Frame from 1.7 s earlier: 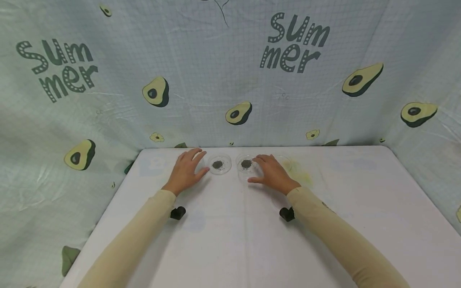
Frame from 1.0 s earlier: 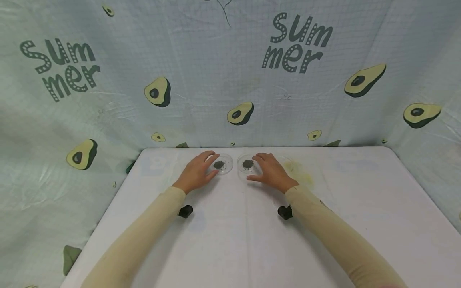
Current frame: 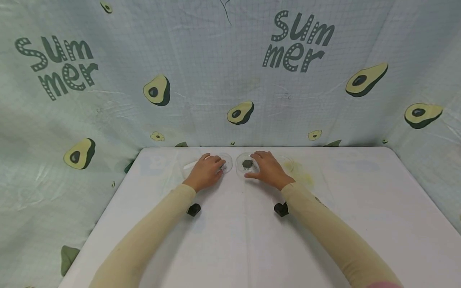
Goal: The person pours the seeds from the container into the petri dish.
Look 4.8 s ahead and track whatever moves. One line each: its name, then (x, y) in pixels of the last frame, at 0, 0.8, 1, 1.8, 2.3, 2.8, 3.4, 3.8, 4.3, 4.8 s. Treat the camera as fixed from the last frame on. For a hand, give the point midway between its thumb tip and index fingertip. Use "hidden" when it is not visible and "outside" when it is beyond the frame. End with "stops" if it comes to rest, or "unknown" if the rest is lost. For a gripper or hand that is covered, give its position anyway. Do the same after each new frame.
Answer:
right hand: (245, 166) (245, 166) (245, 166) (245, 165) (245, 164) (246, 165) (246, 164) (254, 162) (262, 162) (268, 162)

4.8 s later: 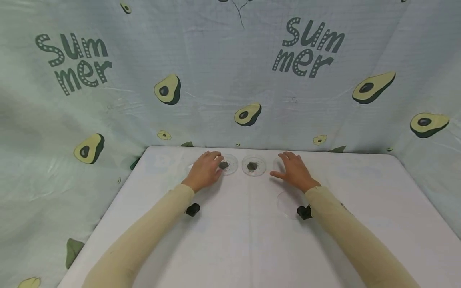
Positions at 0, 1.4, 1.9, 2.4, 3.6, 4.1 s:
clear plastic seed container: (195, 162) (195, 162) (195, 162) (197, 163) (200, 159) (208, 152)
left hand: (218, 165) (204, 159) (198, 159) (194, 159) (194, 156) (201, 150)

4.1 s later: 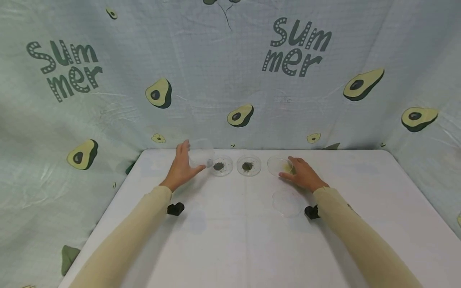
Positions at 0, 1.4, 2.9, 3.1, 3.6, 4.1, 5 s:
clear plastic seed container: (200, 154) (231, 152) (249, 153) (251, 153) (254, 152) (256, 153) (262, 153)
left hand: (194, 153) (225, 150) (243, 149) (244, 149) (247, 148) (251, 148) (260, 148)

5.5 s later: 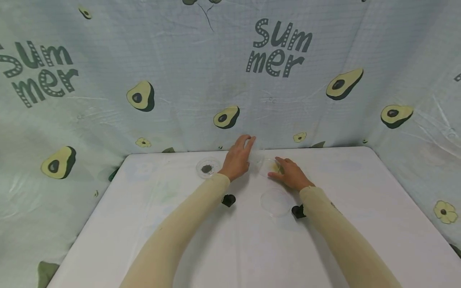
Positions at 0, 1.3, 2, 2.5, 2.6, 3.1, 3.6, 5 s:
clear plastic seed container: (252, 154) (262, 157) (265, 158) (265, 158) (265, 158) (258, 154) (250, 150) (234, 150)
left hand: (249, 149) (262, 152) (266, 152) (267, 153) (266, 153) (260, 148) (249, 145) (228, 146)

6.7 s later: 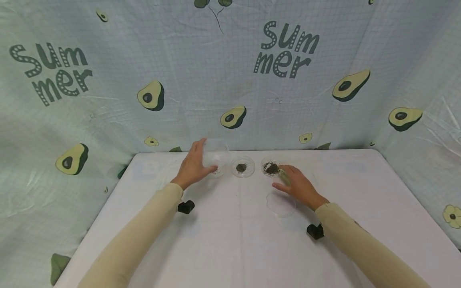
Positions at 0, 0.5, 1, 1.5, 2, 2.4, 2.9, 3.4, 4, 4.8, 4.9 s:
clear plastic seed container: (215, 154) (210, 155) (205, 155) (198, 156) (192, 158) (187, 160) (186, 163) (186, 166) stops
clear petri dish lid: (282, 203) (282, 203) (282, 203) (282, 203) (282, 203) (282, 203) (281, 203) (282, 202) (282, 194) (281, 185) (281, 184)
left hand: (208, 153) (203, 154) (198, 154) (192, 156) (186, 157) (182, 158) (180, 160) (178, 163) (178, 161) (186, 155) (187, 154)
right hand: (273, 175) (274, 179) (274, 183) (274, 189) (274, 198) (274, 202) (275, 204) (276, 202) (277, 194) (277, 184) (277, 183)

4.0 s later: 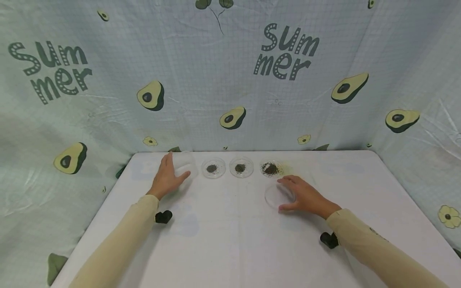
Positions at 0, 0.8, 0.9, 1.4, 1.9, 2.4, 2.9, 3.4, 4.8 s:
clear petri dish lid: (280, 195) (280, 186) (279, 185) (277, 180) (276, 178) (275, 175) (275, 173) (275, 172) (271, 167)
left hand: (177, 161) (185, 156) (186, 155) (192, 153) (200, 154) (208, 154) (213, 156) (218, 160) (219, 170)
right hand: (275, 195) (276, 185) (276, 184) (274, 181) (273, 178) (272, 175) (272, 174) (272, 172) (269, 169)

